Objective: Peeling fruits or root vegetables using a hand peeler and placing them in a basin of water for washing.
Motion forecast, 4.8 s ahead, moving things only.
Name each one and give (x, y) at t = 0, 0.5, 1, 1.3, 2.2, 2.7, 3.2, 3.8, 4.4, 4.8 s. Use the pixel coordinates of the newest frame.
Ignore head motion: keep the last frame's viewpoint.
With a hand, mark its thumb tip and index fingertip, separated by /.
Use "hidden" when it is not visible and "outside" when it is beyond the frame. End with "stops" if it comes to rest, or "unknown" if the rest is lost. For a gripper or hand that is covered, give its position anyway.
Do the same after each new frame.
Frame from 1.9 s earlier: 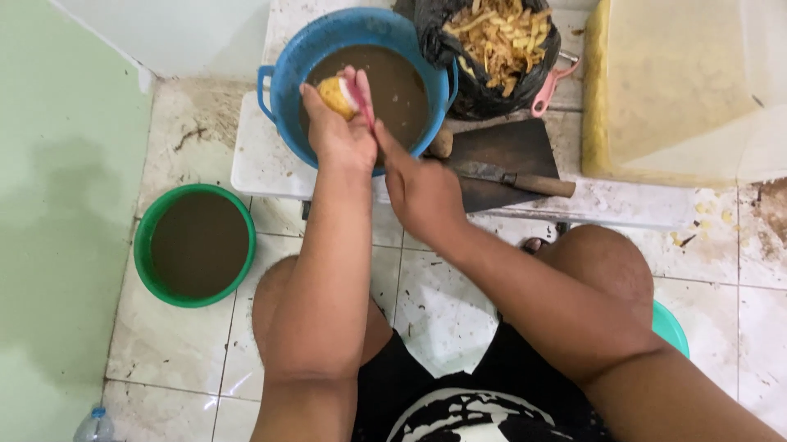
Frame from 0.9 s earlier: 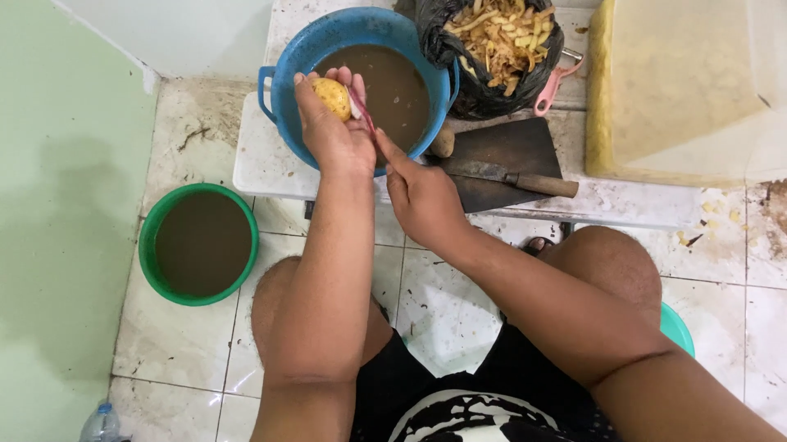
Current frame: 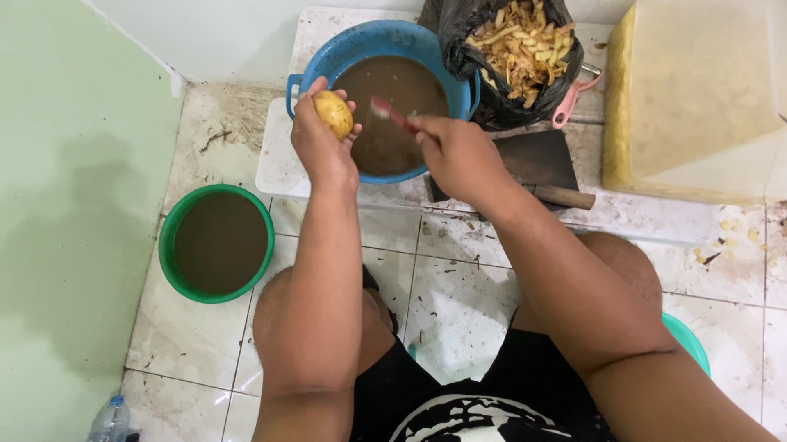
yellow potato: (332, 114) (367, 104) (384, 101) hidden hidden (379, 94) (387, 97) hidden hidden (389, 100)
left hand: (309, 95)/(325, 79) (347, 81)/(372, 82) (367, 73)/(387, 91) (372, 77)/(385, 88) (370, 75)/(391, 87) (367, 70)/(384, 79) (365, 75)/(391, 80) stops
right hand: (420, 136)/(407, 121) (411, 154)/(397, 117) (423, 155)/(410, 115) (423, 163)/(411, 120) (424, 168)/(412, 122) (428, 168)/(415, 122) (424, 164)/(420, 123) (418, 171)/(411, 128) (418, 169)/(410, 125) (418, 159)/(409, 115)

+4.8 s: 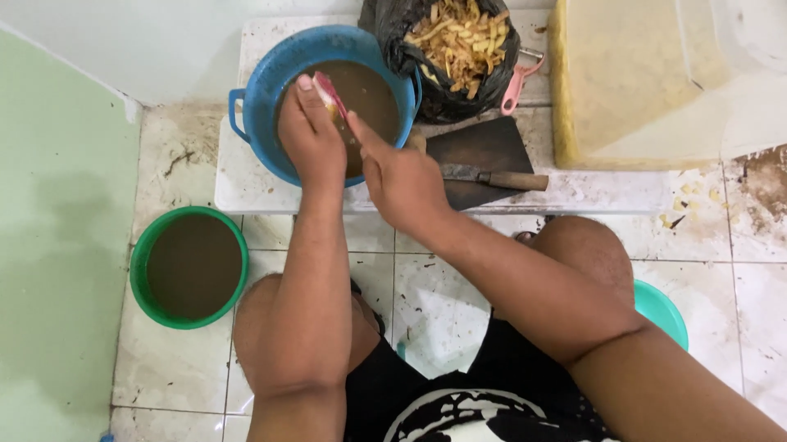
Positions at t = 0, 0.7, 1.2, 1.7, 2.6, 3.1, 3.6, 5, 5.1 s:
yellow potato: (327, 106) hidden hidden hidden (277, 103) (280, 121) (294, 121) (314, 115) (327, 113)
red toothbrush with white bristles: (344, 112) (344, 124) (340, 125) (343, 123) (347, 147) (378, 133) (320, 137) (329, 137) (331, 115)
left hand: (300, 85)/(325, 90) (301, 87)/(325, 93) (300, 83)/(331, 86) (299, 83)/(329, 83) (240, 82)/(276, 78) (257, 99)/(269, 92) (266, 104)/(287, 103) (296, 107)/(309, 92) (305, 110)/(324, 99)
right hand: (368, 160)/(352, 118) (367, 165)/(354, 122) (366, 166)/(351, 122) (368, 164)/(355, 122) (371, 169)/(353, 139) (393, 146)/(378, 150) (346, 167)/(325, 137) (361, 181)/(338, 137) (356, 161)/(341, 119)

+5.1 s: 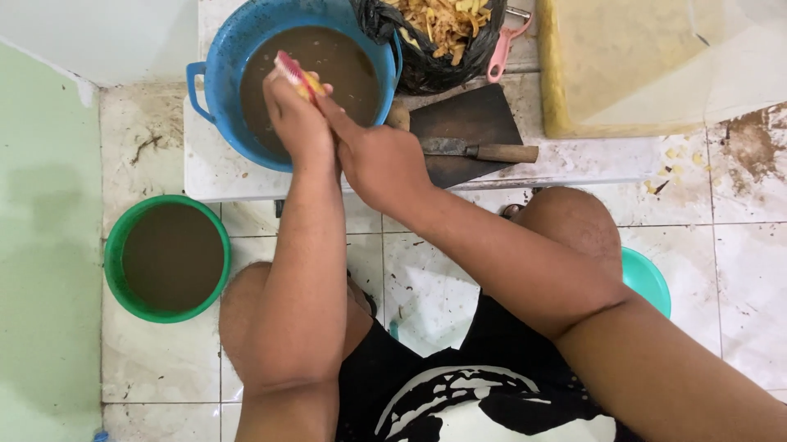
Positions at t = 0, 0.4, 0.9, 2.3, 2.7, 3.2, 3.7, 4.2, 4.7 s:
yellow potato: (305, 86) (301, 87) (311, 82) (290, 82) (263, 92) (270, 90) (273, 90) (233, 91) (242, 96)
red toothbrush with white bristles: (310, 88) (312, 105) (315, 86) (320, 92) (302, 122) (307, 112) (310, 109) (330, 129) (339, 127)
left hand: (279, 83)/(300, 70) (272, 80)/(296, 63) (281, 76)/(311, 68) (260, 76)/(282, 53) (218, 65)/(257, 64) (224, 67)/(258, 66) (232, 65)/(265, 62) (198, 85)/(218, 71) (203, 69)/(228, 72)
right hand: (340, 139)/(321, 93) (347, 155)/(323, 107) (347, 142)/(326, 97) (346, 145)/(329, 98) (337, 163)/(314, 116) (337, 162)/(314, 116) (339, 160)/(317, 112) (356, 150)/(332, 126) (359, 130)/(344, 136)

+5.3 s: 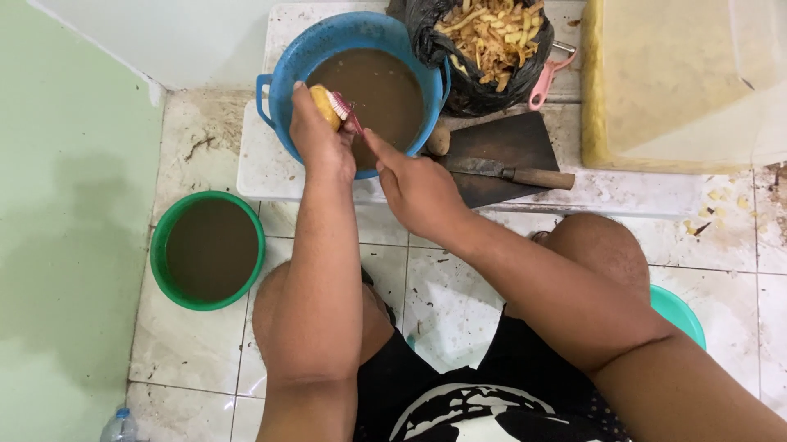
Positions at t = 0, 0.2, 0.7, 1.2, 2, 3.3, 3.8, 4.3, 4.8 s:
yellow potato: (325, 107) (349, 100) (337, 86) (368, 101) (382, 110) (372, 98) (362, 93) (309, 97) (294, 108)
red toothbrush with white bristles: (359, 128) (369, 104) (422, 90) (437, 130) (564, 113) (567, 61) (564, 84) (444, 55) (370, 90)
left hand: (301, 82)/(328, 89) (319, 78)/(352, 90) (351, 76)/(332, 63) (390, 105)/(368, 80) (401, 112)/(381, 90) (386, 83)/(366, 66) (361, 72)/(342, 71) (279, 74)/(314, 84) (268, 91)/(296, 90)
right hand: (384, 163)/(368, 121) (389, 149)/(375, 107) (439, 129)/(430, 101) (457, 159)/(463, 164) (549, 152)/(549, 158) (532, 95)/(552, 77) (535, 111)/(546, 110) (466, 88)/(458, 64) (390, 113)/(379, 97)

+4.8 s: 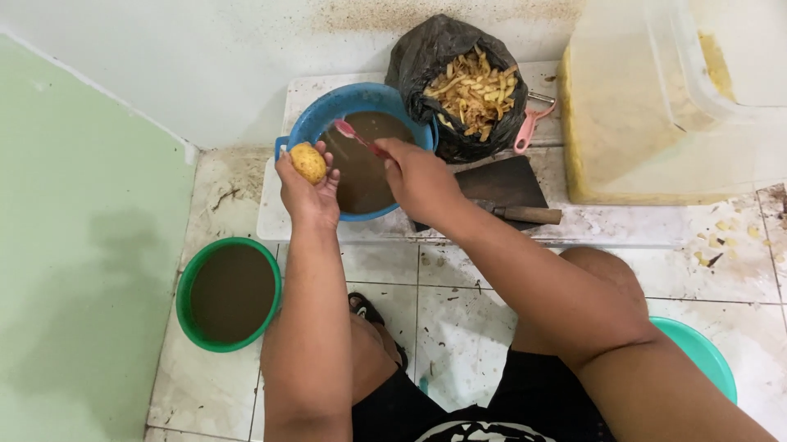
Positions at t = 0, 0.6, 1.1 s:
yellow potato: (307, 162) (343, 158) (346, 156)
red toothbrush with white bristles: (370, 145) (371, 153) (379, 163)
left hand: (286, 149)/(310, 147) (328, 134)/(342, 136) (330, 135)/(354, 135)
right hand: (388, 162)/(379, 149) (380, 175)/(367, 157) (393, 183)/(379, 165)

